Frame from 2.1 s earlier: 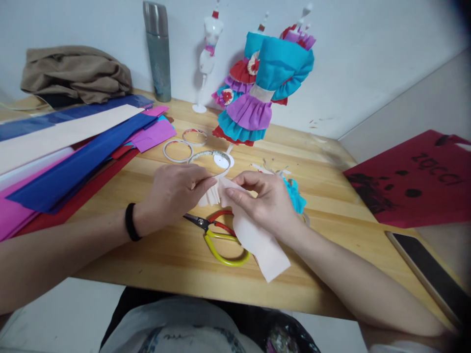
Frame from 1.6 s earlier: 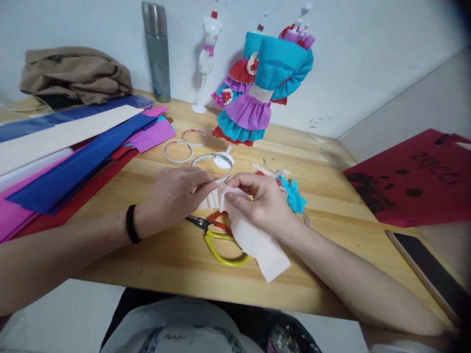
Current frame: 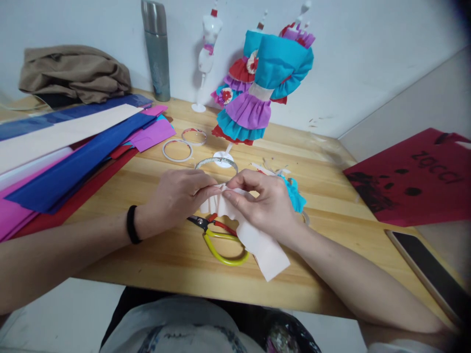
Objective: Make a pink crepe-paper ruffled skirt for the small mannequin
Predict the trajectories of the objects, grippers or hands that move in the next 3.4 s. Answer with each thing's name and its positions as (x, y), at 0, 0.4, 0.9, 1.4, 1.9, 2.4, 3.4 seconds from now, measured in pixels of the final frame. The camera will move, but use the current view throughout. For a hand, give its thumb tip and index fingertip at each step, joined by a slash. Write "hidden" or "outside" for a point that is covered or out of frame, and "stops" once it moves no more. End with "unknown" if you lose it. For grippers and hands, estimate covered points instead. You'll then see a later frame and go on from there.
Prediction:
pale pink crepe-paper strip: (247, 228) (246, 227) (246, 226) (248, 228) (256, 221) (264, 199) (250, 219)
large thin roll of white tape: (216, 170) (216, 170) (216, 171) (217, 170) (233, 154) (237, 151) (219, 166)
left hand: (220, 188)/(213, 194) (220, 186)/(213, 193) (220, 188)/(213, 194) (220, 189)/(213, 196) (239, 182)/(230, 174) unknown
right hand: (227, 192)/(228, 197) (234, 191)/(232, 195) (228, 190)/(232, 196) (228, 189)/(228, 181) (238, 179)/(240, 185) (238, 166)/(245, 166) (227, 189)/(216, 158)

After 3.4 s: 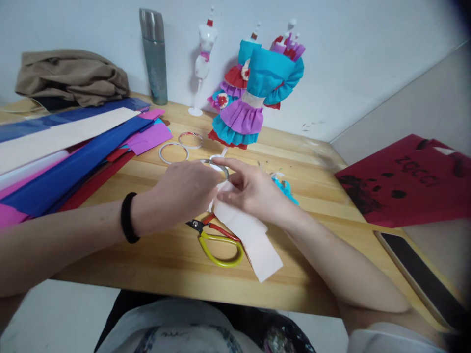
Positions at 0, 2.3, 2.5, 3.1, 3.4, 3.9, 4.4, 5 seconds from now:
pale pink crepe-paper strip: (243, 222) (236, 203) (236, 202) (237, 203) stops
right hand: (221, 193)/(211, 162) (221, 180)/(233, 186) (223, 179)/(235, 185) (222, 180)/(230, 184) (222, 179)/(231, 184) (221, 180)/(231, 183) (217, 182)/(231, 182) (225, 179)/(228, 183)

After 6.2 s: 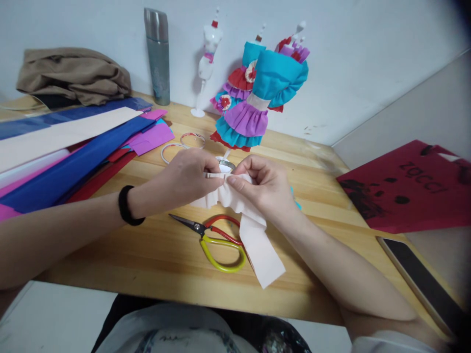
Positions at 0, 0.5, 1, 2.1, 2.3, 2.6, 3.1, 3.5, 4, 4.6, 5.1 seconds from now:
right hand: (225, 179)/(235, 181) (225, 181)/(229, 176) (224, 184)/(226, 186) (227, 173)/(241, 181) (228, 176)/(234, 182) (227, 178)/(229, 182) (226, 178)/(230, 183) (225, 178)/(235, 182) (222, 181)/(233, 177) (223, 179)/(228, 170) (226, 180)/(229, 171)

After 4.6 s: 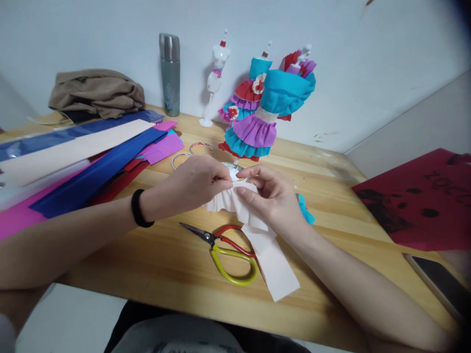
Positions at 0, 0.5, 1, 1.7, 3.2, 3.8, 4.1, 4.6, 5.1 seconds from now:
pale pink crepe-paper strip: (249, 215) (252, 218) (254, 211) (253, 213) (251, 212) (248, 201) (245, 201) (248, 213) (252, 220)
left hand: (229, 182)/(220, 196) (225, 182)/(212, 194) (226, 180)/(211, 190) (228, 182)/(215, 194) unknown
right hand: (235, 190)/(240, 181) (237, 191)/(240, 181) (238, 185)/(251, 188) (240, 188)/(243, 193) (237, 186)/(245, 187) (244, 179)/(253, 181) (239, 181)/(249, 182) (233, 188)/(241, 188) (233, 190)/(238, 183)

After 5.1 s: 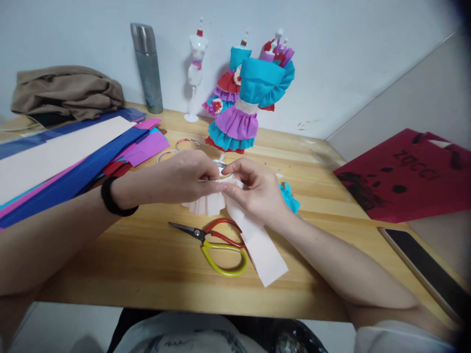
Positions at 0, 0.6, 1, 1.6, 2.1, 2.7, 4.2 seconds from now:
pale pink crepe-paper strip: (237, 213) (235, 212) (233, 208) (231, 202) (231, 202) stops
left hand: (219, 183)/(199, 190) (211, 178)/(194, 183) (207, 175)/(190, 182) (207, 174)/(190, 180) (207, 176)/(192, 183) (208, 176)/(191, 181) (207, 181)/(197, 193)
right hand: (218, 185)/(223, 178) (221, 182)/(229, 173) (222, 182)/(234, 189) (222, 184)/(228, 187) (222, 183)/(227, 186) (221, 184)/(223, 185) (217, 184)/(219, 180)

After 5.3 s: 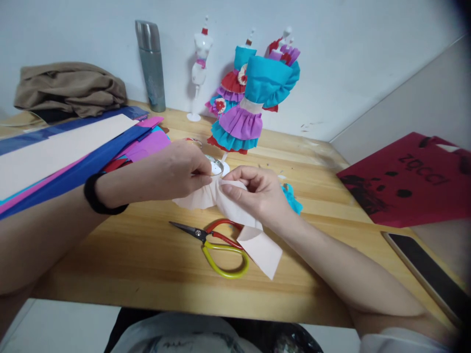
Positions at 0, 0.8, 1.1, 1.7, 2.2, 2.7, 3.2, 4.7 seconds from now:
pale pink crepe-paper strip: (231, 207) (233, 205) (233, 205) (234, 211) (239, 226) (235, 208) (233, 207) (229, 214)
large thin roll of white tape: (210, 168) (216, 167) (215, 167) (216, 170) (212, 172) (210, 166) (211, 168) (217, 177)
left hand: (202, 177)/(187, 186) (207, 179)/(197, 190) (208, 183)/(194, 192) (214, 187)/(200, 196) (205, 186)/(196, 197) (210, 180)/(195, 189) (210, 180)/(190, 183) unknown
right hand: (220, 188)/(223, 189) (222, 186)/(235, 186) (222, 187)/(232, 174) (219, 192)/(225, 189) (213, 197)/(212, 175) (224, 180)/(230, 172) (222, 188)/(229, 192) (218, 192)/(226, 193)

